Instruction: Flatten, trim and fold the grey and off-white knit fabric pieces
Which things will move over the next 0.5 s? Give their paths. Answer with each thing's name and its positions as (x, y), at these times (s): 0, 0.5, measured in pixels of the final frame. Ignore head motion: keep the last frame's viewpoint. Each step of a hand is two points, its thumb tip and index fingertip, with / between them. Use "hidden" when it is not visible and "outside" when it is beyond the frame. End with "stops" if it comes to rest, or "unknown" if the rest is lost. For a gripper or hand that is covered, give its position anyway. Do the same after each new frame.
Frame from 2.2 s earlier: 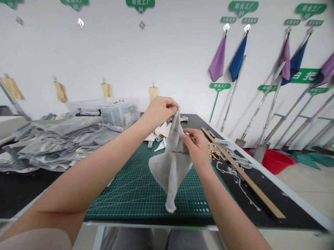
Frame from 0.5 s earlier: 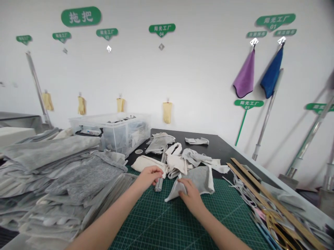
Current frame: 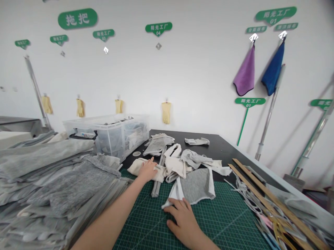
left hand: (155, 171)/(157, 165) (156, 161)/(156, 155)

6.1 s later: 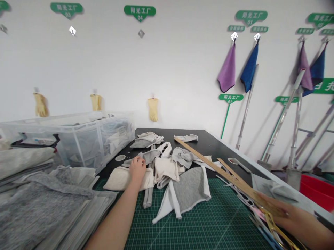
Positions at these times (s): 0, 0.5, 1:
long wooden ruler: (231, 172) (213, 162) (201, 157)

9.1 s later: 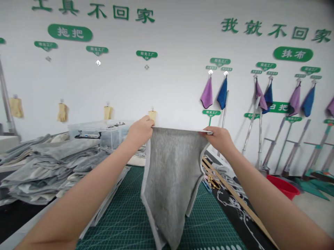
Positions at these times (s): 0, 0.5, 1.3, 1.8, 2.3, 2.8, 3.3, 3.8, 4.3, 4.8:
large grey and off-white knit fabric panel: (172, 181) (174, 127) (164, 216) (166, 210) (166, 206) (166, 203) (166, 205) stops
left hand: (150, 128)/(153, 128) (135, 110)/(145, 109) unknown
right hand: (203, 133)/(201, 134) (212, 117)/(204, 112) (179, 179)/(182, 179) (177, 176)/(177, 177) (183, 178)/(180, 169) (182, 177)/(180, 175) (187, 175)/(184, 172) (187, 176)/(186, 173) (189, 177)/(194, 177) (192, 172)/(192, 174)

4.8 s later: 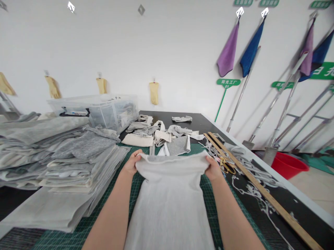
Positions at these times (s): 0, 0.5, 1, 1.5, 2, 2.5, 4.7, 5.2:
large grey and off-white knit fabric panel: (170, 200) (170, 195) (170, 195) (169, 207) (168, 210) (169, 210) outside (177, 213)
left hand: (142, 156)/(139, 157) (142, 154)/(141, 152) (151, 161)/(152, 159) (152, 173)/(151, 162) outside outside/(140, 248) outside (139, 171)/(142, 167)
right hand: (205, 158)/(203, 159) (188, 164)/(189, 156) (191, 164)/(197, 158) (194, 172)/(197, 161) outside outside outside (221, 183)/(219, 184)

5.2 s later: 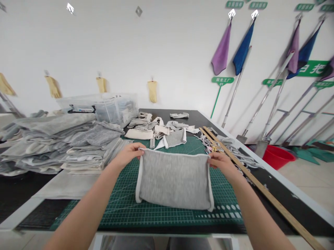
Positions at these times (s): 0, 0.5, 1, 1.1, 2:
large grey and off-white knit fabric panel: (174, 181) (170, 181) (170, 179) (170, 179) (171, 197)
left hand: (144, 152)/(146, 150) (153, 170)/(157, 166) (142, 177)/(152, 171) (143, 179)/(151, 174) (148, 227)/(152, 232)
right hand: (208, 160)/(207, 161) (186, 199)/(182, 184) (195, 179)/(194, 170) (197, 177)/(197, 168) (205, 222)/(202, 207)

